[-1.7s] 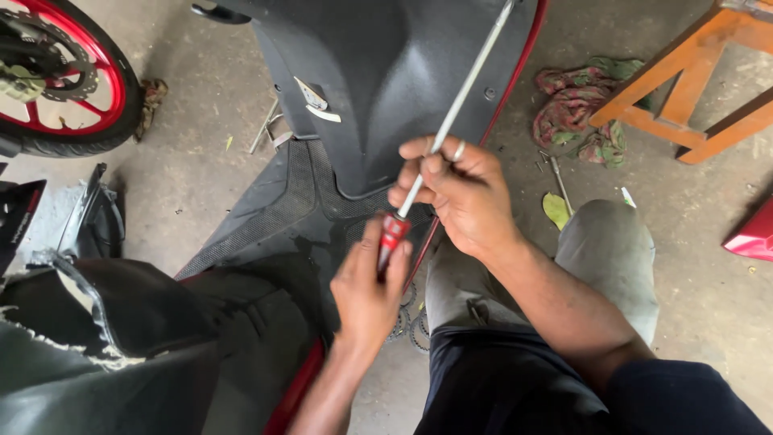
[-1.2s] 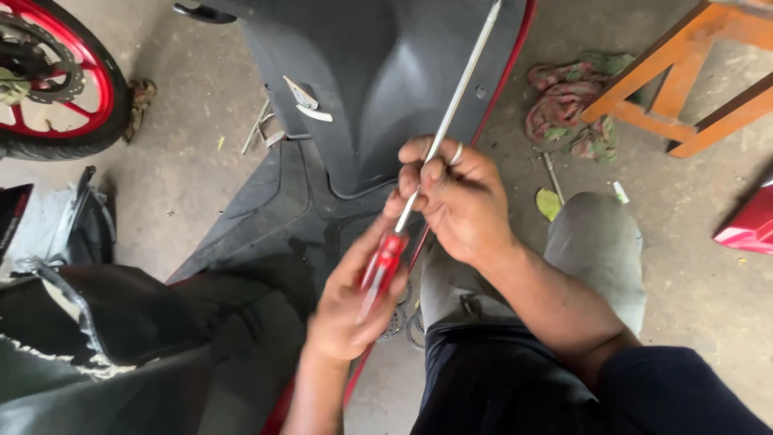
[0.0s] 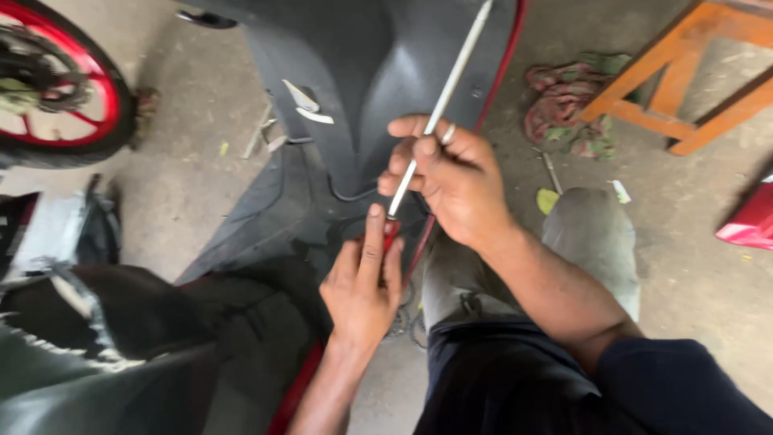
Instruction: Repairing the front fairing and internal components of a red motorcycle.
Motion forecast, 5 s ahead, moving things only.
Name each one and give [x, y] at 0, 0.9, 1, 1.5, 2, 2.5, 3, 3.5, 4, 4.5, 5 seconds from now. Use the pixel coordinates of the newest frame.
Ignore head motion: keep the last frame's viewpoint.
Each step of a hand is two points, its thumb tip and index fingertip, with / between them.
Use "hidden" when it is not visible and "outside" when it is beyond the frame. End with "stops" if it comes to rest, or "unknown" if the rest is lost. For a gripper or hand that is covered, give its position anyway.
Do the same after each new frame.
red screwdriver handle: [388, 242] [375, 241] [359, 263] [359, 269] [366, 260] [383, 254] [381, 253] [374, 229] [394, 267] [385, 258] [392, 253]
long steel screwdriver shaft: [440, 109] [440, 101] [433, 114] [430, 116] [431, 114] [440, 115] [441, 110] [438, 106] [449, 129] stops
left hand: [399, 253]/[366, 209] [375, 266]/[349, 212] [364, 265]/[357, 210] [383, 285]/[370, 217] [372, 256]/[378, 213] [391, 261]/[394, 223] [405, 266]/[379, 212] [398, 247]/[379, 221] [398, 267]/[413, 232] [398, 262]/[386, 223] [400, 264]/[380, 226]
right hand: [424, 148]/[397, 133] [424, 136]/[392, 129] [422, 139]/[391, 133] [432, 132]/[404, 129] [436, 128]/[406, 121] [437, 130]/[414, 122] [436, 133]/[424, 133] [435, 130]/[406, 132] [455, 138]/[420, 134] [458, 131]/[429, 142] [458, 132]/[424, 135]

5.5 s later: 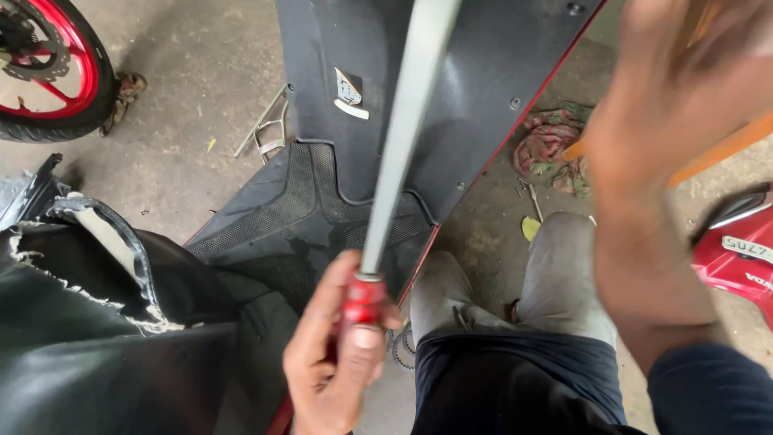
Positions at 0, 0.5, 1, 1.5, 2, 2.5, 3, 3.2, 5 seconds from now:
red screwdriver handle: [361, 317] [405, 286] [426, 296] [346, 223] [365, 299] [419, 283] [445, 294] [451, 311] [676, 323]
long steel screwdriver shaft: [407, 109] [500, 108] [517, 110] [455, 86] [444, 127] [514, 111] [528, 109] [532, 117] [680, 105]
left hand: [377, 328]/[355, 261] [416, 299]/[392, 228] [449, 317]/[426, 239] [352, 263]/[371, 187] [383, 319]/[373, 255] [437, 315]/[437, 238] [461, 321]/[441, 235] [473, 343]/[439, 254] [705, 345]/[625, 236]
right hand: [615, 22]/[596, 51] outside/[648, 14] outside/[655, 14] unknown

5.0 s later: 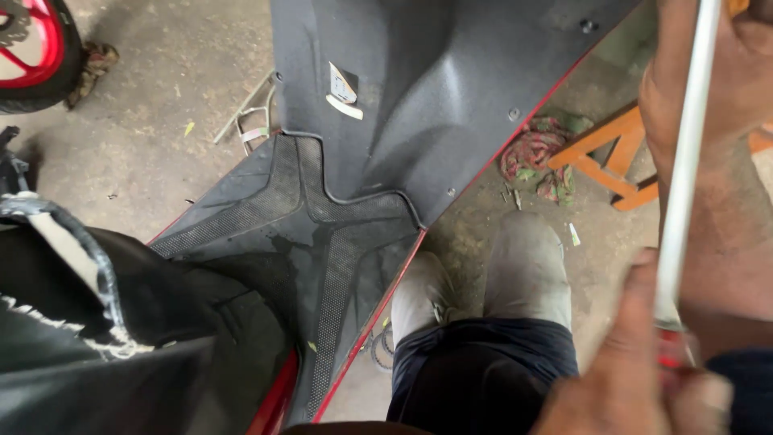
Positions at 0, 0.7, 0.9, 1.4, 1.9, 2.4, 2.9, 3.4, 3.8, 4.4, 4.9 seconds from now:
red screwdriver handle: [672, 360] [334, 235] [360, 245] [380, 320] [339, 303] [383, 322] [433, 325] [438, 306] [398, 319] [461, 343] [398, 309]
long steel screwdriver shaft: [691, 139] [478, 99] [487, 115] [422, 233] [355, 230] [405, 246] [447, 244] [449, 239] [431, 239] [472, 255] [506, 263]
small dark screw: hidden hidden hidden [518, 232] [508, 284] hidden hidden hidden [516, 266] hidden hidden
left hand: [698, 383]/[625, 268] [356, 259]/[394, 180] [370, 263]/[398, 189] [404, 318]/[392, 282] [350, 294]/[335, 276] [395, 318]/[385, 290] [448, 329]/[430, 293] [454, 324]/[448, 292] [414, 335]/[402, 288] [472, 335]/[469, 324] [362, 270]/[353, 250]
right hand: [767, 24]/[766, 33] outside/[678, 20] [680, 30]/[676, 59] [514, 247]/[518, 237] [520, 285]/[528, 280] [447, 229]/[441, 216] [449, 218]/[440, 216] [448, 207]/[437, 210] [445, 212]/[432, 217] [477, 219]/[468, 225] [506, 262]/[509, 260]

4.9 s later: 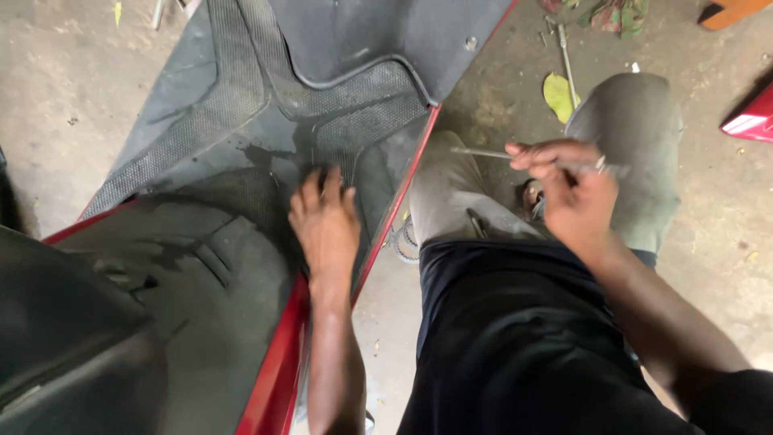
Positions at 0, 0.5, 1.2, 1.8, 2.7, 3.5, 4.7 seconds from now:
red screwdriver handle: [396, 246] [321, 227] stops
long steel screwdriver shaft: [540, 160] [516, 147] [500, 139] stops
short steel screwdriver bit: hidden hidden [552, 44] [516, 66] [501, 44] [502, 70] hidden
left hand: [354, 188]/[337, 165] [415, 187]/[399, 145] [418, 193]/[402, 154] [421, 185]/[408, 144] [428, 191]/[415, 153] stops
right hand: [539, 159]/[544, 155] [502, 170]/[487, 163] [543, 63]/[545, 61] [523, 76]/[537, 67] [499, 47]/[508, 48] [503, 84]/[512, 82] [488, 145]/[492, 146]

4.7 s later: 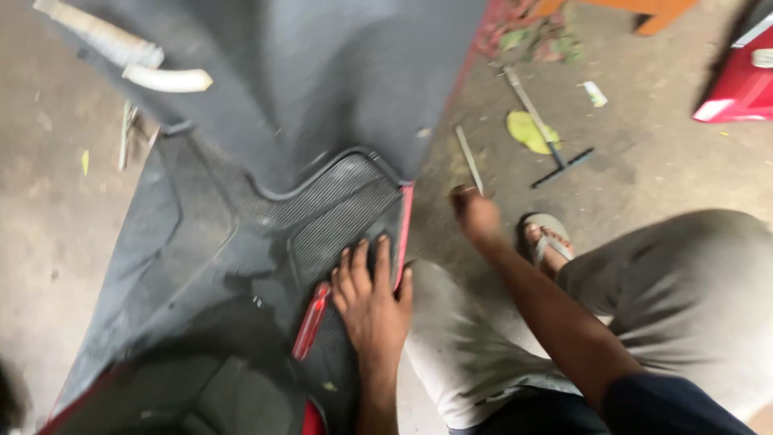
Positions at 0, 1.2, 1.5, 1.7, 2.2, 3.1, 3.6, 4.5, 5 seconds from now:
curved chrome guard rail with brackets: [134, 123] [134, 123] [134, 123] [134, 123] [134, 123] [134, 123] [134, 123] [89, 139] outside
left hand: [410, 271]/[386, 238] [448, 295]/[431, 261] unknown
right hand: [459, 194]/[463, 194] [650, 340]/[678, 296] [670, 368]/[690, 323] [721, 343]/[695, 318] [580, 256]/[585, 244] [88, 216]/[101, 207] [105, 185]/[106, 177] [126, 200]/[125, 197] unknown

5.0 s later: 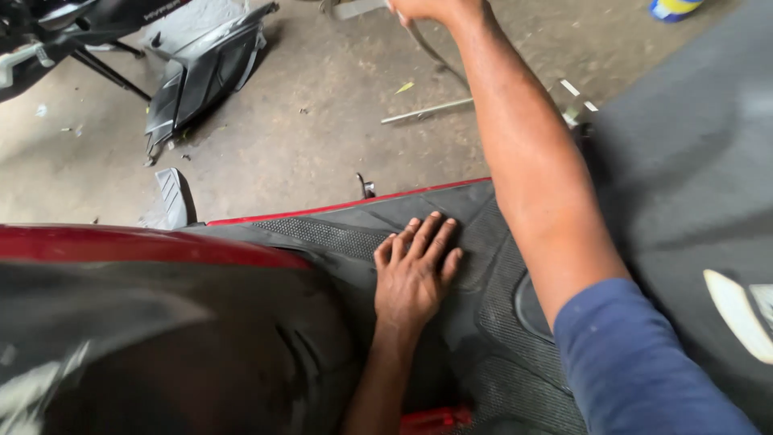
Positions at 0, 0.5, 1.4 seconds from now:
left hand: [460, 253]/[450, 219] [472, 262]/[465, 227] unknown

